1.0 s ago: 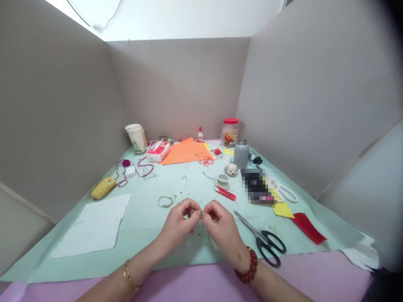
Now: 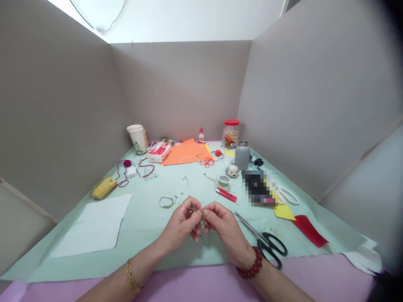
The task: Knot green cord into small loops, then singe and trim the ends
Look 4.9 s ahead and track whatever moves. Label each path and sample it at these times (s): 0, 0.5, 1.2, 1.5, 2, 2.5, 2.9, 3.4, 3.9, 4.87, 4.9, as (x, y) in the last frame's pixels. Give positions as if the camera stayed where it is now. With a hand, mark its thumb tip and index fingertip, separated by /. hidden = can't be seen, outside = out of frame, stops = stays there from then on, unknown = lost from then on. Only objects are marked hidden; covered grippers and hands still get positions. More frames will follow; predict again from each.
green and white braided cord bracelet: (203, 221) (203, 222) (202, 224) (203, 227) (205, 229) (206, 231) (206, 232) (205, 232) (205, 225) stops
right hand: (203, 209)/(204, 216) (204, 211)/(204, 217) (208, 215)/(206, 222) (208, 214)/(206, 222) (207, 210)/(208, 217) (206, 211)/(208, 217) (207, 216)/(208, 220) (210, 218)/(210, 222) (214, 221)/(212, 224) (210, 224)/(215, 232) (211, 225)/(216, 233)

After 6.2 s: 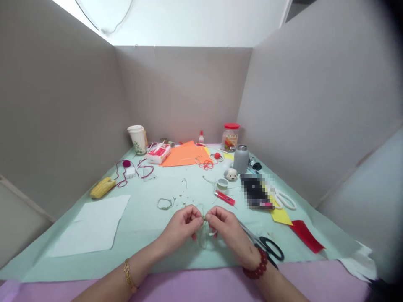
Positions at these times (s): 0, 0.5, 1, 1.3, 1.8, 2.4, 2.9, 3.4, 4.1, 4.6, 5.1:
right hand: (206, 214)/(210, 223) (205, 213)/(209, 223) (202, 220)/(200, 210) (202, 218)/(205, 226) (203, 219)/(204, 228) (200, 222)/(207, 227) (198, 220)/(205, 228) (201, 219)/(208, 225) (203, 218)/(212, 224) (201, 220)/(208, 228) (210, 220)/(205, 224)

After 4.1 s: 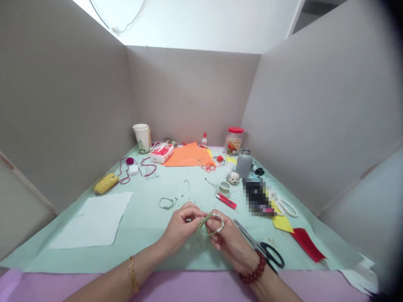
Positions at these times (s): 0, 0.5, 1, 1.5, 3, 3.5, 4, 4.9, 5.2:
green and white braided cord bracelet: (212, 225) (210, 228) (204, 230) (207, 231) (209, 233) (206, 224) (205, 223) (207, 227) (206, 231)
left hand: (205, 218)/(208, 219) (209, 222)/(206, 225) (209, 222)/(206, 226) (207, 225)/(207, 227) (211, 232)/(207, 232) (208, 219)/(205, 224) (203, 219)/(202, 224) (206, 214)/(203, 227) (208, 219)/(204, 231)
right hand: (207, 219)/(215, 226) (205, 221)/(211, 229) (213, 222)/(208, 226) (215, 225)/(210, 227) (212, 225)/(213, 231) (215, 224)/(215, 224) (210, 226)/(212, 239) (214, 227)/(210, 232) (213, 226)/(203, 222)

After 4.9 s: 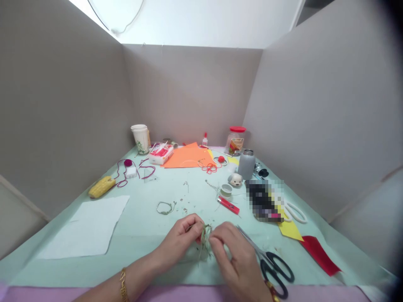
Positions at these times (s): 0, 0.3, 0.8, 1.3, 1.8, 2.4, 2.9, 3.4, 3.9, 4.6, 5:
green and white braided cord bracelet: (206, 237) (205, 242) (203, 244) (206, 242) (206, 245) (204, 244) (206, 245) (205, 255) (203, 237) (203, 242) (203, 242)
left hand: (205, 222)/(202, 236) (207, 228)/(203, 241) (206, 227)/(200, 243) (207, 242)/(212, 225) (203, 231)/(201, 240) (205, 235)/(209, 241) (203, 234)/(201, 246) (203, 238)/(198, 250) (201, 229)/(202, 237) (205, 235)/(211, 239) (204, 232)/(210, 232)
right hand: (214, 237)/(210, 243) (213, 236)/(202, 232) (212, 236)/(203, 235) (213, 231)/(209, 237) (211, 233)/(206, 237) (213, 234)/(208, 234) (212, 237)/(201, 232) (211, 244)/(201, 253) (205, 261)/(191, 258) (214, 235)/(207, 238) (213, 234)/(211, 242)

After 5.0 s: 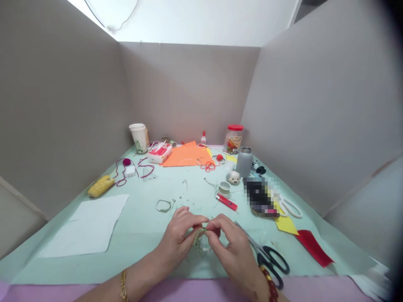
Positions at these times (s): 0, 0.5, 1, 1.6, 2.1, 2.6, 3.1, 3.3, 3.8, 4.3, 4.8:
green and white braided cord bracelet: (202, 237) (201, 235) (202, 234) (202, 243) (202, 248) (196, 235) (188, 217) (186, 216) (183, 213) (184, 215) (187, 222)
left hand: (203, 228)/(209, 228) (201, 225)/(204, 228) (198, 225)/(205, 228) (197, 231)/(201, 237) (205, 236)/(205, 239) (199, 222)/(201, 225) (193, 210)/(195, 212) (192, 208)/(194, 213) (191, 205)/(190, 208) (189, 207)/(186, 206) (194, 216)/(190, 216)
right hand: (212, 230)/(210, 237) (208, 227)/(208, 223) (211, 228)/(206, 230) (208, 231)/(201, 236) (209, 233)/(197, 234) (210, 198)/(206, 203) (195, 225)/(196, 229) (193, 226)/(195, 225) (193, 234)/(193, 242) (181, 233)/(184, 245) (209, 238)/(208, 254)

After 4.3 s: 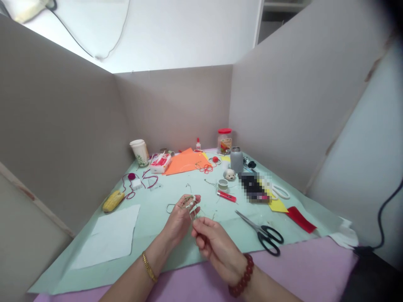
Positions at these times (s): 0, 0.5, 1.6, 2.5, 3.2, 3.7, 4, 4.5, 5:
green and white braided cord bracelet: (192, 207) (196, 211) (205, 222) hidden (231, 191) hidden hidden hidden (289, 271)
left hand: (195, 201)/(193, 201) (200, 206)/(197, 207) (210, 220)/(204, 223) (203, 228)/(204, 230) (224, 195)/(227, 204) unknown
right hand: (192, 219)/(196, 229) (214, 219)/(215, 230) (228, 202)/(231, 212) (209, 224)/(206, 230) (225, 211)/(227, 219) unknown

